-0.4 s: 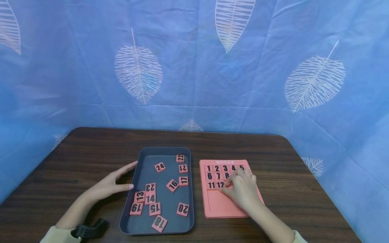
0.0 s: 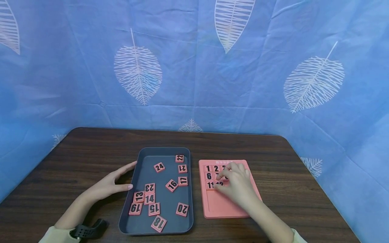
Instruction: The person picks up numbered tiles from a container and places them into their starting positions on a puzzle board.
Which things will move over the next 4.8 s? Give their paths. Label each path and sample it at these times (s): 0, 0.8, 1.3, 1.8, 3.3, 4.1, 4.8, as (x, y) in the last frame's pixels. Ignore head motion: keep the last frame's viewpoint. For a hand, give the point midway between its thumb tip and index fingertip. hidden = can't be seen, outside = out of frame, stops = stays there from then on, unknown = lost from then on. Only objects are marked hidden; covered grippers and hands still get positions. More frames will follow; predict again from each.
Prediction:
pink number 13 tile: (139, 196) (139, 196) (139, 196) (139, 196) (140, 197) (149, 187) (179, 182)
right hand: (221, 184) (185, 185) (157, 195) (146, 197) (147, 200) (156, 193) (186, 186)

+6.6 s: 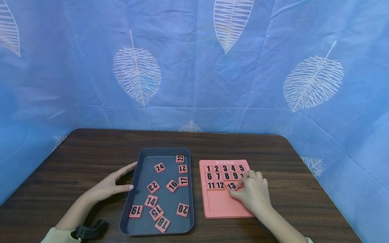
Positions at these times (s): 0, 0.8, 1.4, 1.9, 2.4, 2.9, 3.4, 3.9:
right hand: (238, 191) (237, 190) (217, 186) (185, 189) (164, 196) (155, 201) (156, 203) (158, 203)

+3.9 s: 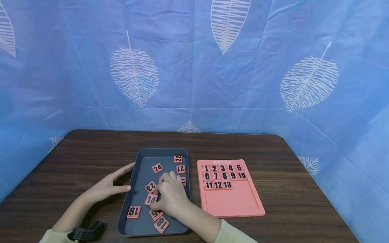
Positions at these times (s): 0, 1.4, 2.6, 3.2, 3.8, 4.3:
pink number 14 tile: (151, 200) (200, 192) (236, 186) stops
right hand: (156, 203) (207, 194) (241, 187) (242, 185) (239, 184) (223, 184)

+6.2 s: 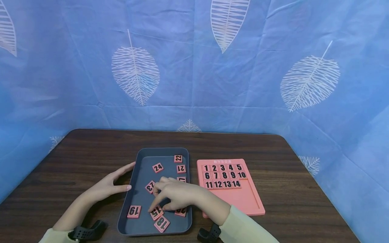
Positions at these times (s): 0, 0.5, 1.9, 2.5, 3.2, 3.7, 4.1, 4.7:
pink number 15 tile: (156, 213) (154, 214) (163, 201) (193, 184) (229, 178) (244, 179) (246, 183) (245, 184)
right hand: (160, 210) (159, 213) (171, 203) (200, 188) (234, 184) (250, 185) (252, 189) (251, 191)

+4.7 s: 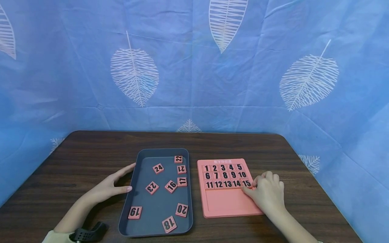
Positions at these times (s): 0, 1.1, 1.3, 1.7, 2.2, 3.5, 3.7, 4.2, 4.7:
pink number 16 tile: (171, 186) (171, 186) (171, 186) (171, 186) (171, 186) (189, 176) (199, 178) (213, 190) (212, 195)
right hand: (252, 190) (230, 183) (214, 183) (187, 184) (175, 187) (192, 179) (201, 180) (216, 192) (216, 197)

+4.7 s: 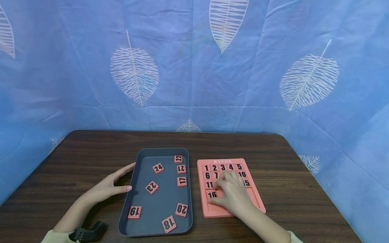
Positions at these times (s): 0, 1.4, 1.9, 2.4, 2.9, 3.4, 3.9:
pink number 17 tile: (182, 182) (182, 182) (181, 181) (180, 182) (186, 176) (207, 179) (222, 190)
right hand: (216, 197) (186, 182) (184, 182) (185, 185) (190, 179) (212, 181) (226, 192)

